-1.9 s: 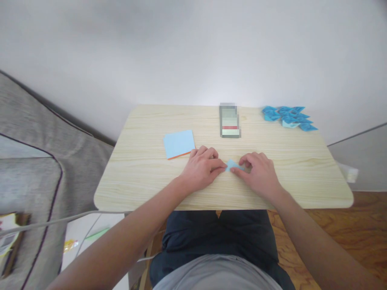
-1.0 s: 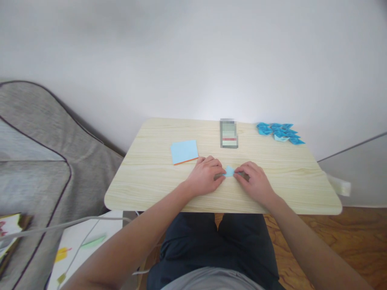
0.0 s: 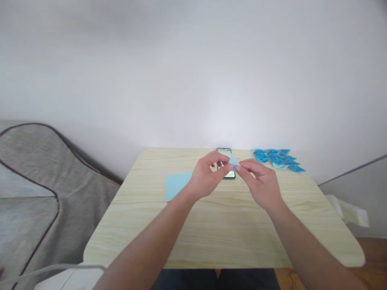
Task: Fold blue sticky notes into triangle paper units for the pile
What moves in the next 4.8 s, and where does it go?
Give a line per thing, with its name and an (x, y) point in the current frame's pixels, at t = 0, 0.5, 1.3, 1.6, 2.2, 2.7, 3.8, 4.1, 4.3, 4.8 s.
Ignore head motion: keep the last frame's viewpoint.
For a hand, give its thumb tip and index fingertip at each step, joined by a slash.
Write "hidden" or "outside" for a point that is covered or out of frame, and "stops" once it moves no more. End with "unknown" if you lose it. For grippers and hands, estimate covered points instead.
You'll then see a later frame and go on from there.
light blue folded sticky note: (233, 162) (226, 142) (229, 142) (228, 142) (228, 142) (228, 141) (228, 138) (228, 137) (228, 136) (231, 132)
left hand: (232, 166)/(231, 167) (227, 136)/(228, 137) (227, 137)/(230, 137) (227, 136)/(228, 136) (226, 137)/(227, 135) (225, 141)/(227, 135) (224, 143)/(225, 140) (224, 142)/(225, 139) (225, 141)/(225, 137) (223, 136)/(226, 133)
right hand: (238, 168)/(234, 170) (230, 141)/(230, 150) (232, 142)/(227, 149) (233, 142)/(229, 147) (233, 143)/(228, 144) (232, 145)/(230, 144) (234, 140)/(234, 137) (234, 139)/(234, 139) (234, 140)/(236, 141) (236, 138)/(236, 136)

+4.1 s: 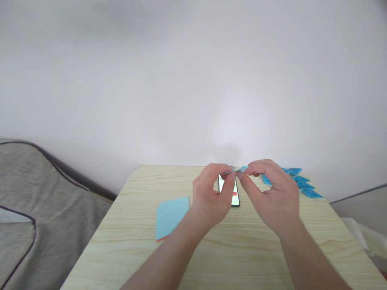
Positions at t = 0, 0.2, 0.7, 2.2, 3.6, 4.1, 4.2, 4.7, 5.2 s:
left hand: (233, 177)/(234, 174) (235, 176)/(234, 172) (232, 172)/(236, 167) (232, 168)/(240, 159) (237, 170)/(246, 164) (236, 169)/(239, 157) (241, 178)/(236, 154) (232, 173)/(235, 168) (228, 172)/(227, 162)
right hand: (245, 174)/(246, 176) (246, 176)/(248, 178) (248, 174)/(248, 171) (233, 195)/(229, 184) (244, 178)/(250, 170) (246, 175)/(249, 181) (249, 172)/(253, 179) (244, 176)/(247, 184) (243, 178)/(246, 184)

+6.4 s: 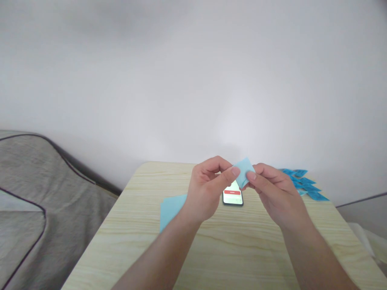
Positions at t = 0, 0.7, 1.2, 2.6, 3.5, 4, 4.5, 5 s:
light blue folded sticky note: (243, 172) (245, 167) (244, 165) (249, 169) (258, 176) (256, 177) (250, 181) (248, 184)
left hand: (241, 170)/(234, 180) (244, 175)/(242, 183) (240, 174)/(241, 178) (243, 179)/(244, 181) (247, 190)/(249, 194) (244, 187)/(247, 187) (233, 177)/(243, 176) (245, 178)/(245, 185)
right hand: (249, 174)/(245, 180) (249, 175)/(245, 178) (243, 179)/(250, 175) (251, 183)/(251, 166) (252, 181)/(255, 169) (256, 181)/(256, 169) (255, 177)/(259, 172) (253, 182)/(254, 175)

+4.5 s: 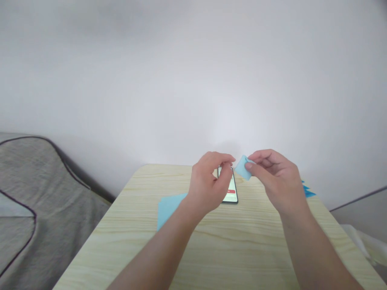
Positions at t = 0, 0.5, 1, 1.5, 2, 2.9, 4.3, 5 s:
left hand: (229, 165)/(237, 164) (239, 165)/(239, 171) (239, 164)/(239, 170) (239, 167)/(240, 170) (238, 169)/(242, 171) (236, 162)/(236, 168) (237, 162)/(233, 170) (241, 164)/(239, 173)
right hand: (247, 164)/(250, 160) (246, 167)/(246, 163) (248, 166)/(246, 163) (248, 167)/(247, 160) (247, 169)/(245, 165) (246, 171)/(244, 173) (240, 173)/(236, 182) (245, 168)/(244, 178)

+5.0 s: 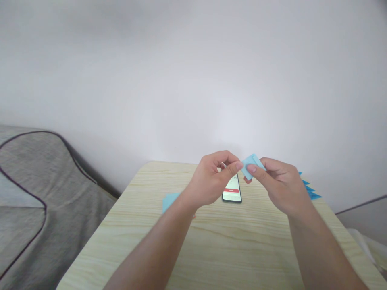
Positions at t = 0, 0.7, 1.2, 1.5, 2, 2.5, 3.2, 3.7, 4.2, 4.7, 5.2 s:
light blue folded sticky note: (252, 166) (249, 164) (247, 164) (247, 164) (249, 163) (246, 165) (237, 259) stops
left hand: (245, 164)/(242, 172) (241, 163)/(241, 168) (241, 165)/(243, 168) (244, 162)/(244, 164) (242, 162)/(242, 161) (243, 167)/(241, 160) (232, 268)/(235, 260) (230, 265)/(233, 264) (231, 263)/(231, 262) (231, 256)/(228, 258) (230, 254)/(228, 257)
right hand: (250, 168)/(248, 178) (242, 174)/(242, 178) (254, 167)/(253, 165) (255, 167)/(252, 165) (254, 169)/(251, 158) (255, 169)/(253, 162) (246, 272)/(240, 262) (246, 270)/(240, 260) (247, 268)/(242, 264) (246, 262)/(246, 260) (245, 257)/(248, 261)

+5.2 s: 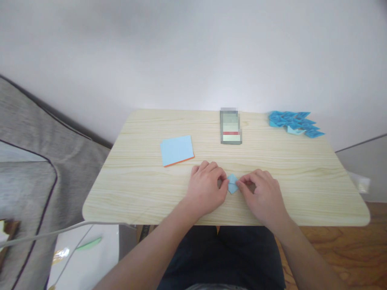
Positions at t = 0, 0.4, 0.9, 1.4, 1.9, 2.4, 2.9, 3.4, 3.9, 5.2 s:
light blue folded sticky note: (232, 184) (232, 183) (232, 184) (232, 185) (231, 184) (235, 186) (249, 183) (234, 192) (231, 190) (231, 187)
left hand: (226, 181)/(224, 183) (226, 181)/(224, 183) (225, 180)/(232, 178) (227, 181)/(233, 177) (225, 181)/(232, 177) (230, 182)/(236, 178) (242, 184)/(240, 182) (228, 191)/(232, 192) (226, 194)/(227, 195) (225, 190)/(222, 192)
right hand: (239, 182)/(242, 184) (239, 182)/(242, 184) (241, 183)/(238, 180) (238, 183)/(236, 179) (236, 183)/(237, 181) (242, 184)/(242, 179) (249, 186)/(247, 184) (242, 197)/(236, 193) (242, 197)/(235, 193) (239, 189)/(242, 191)

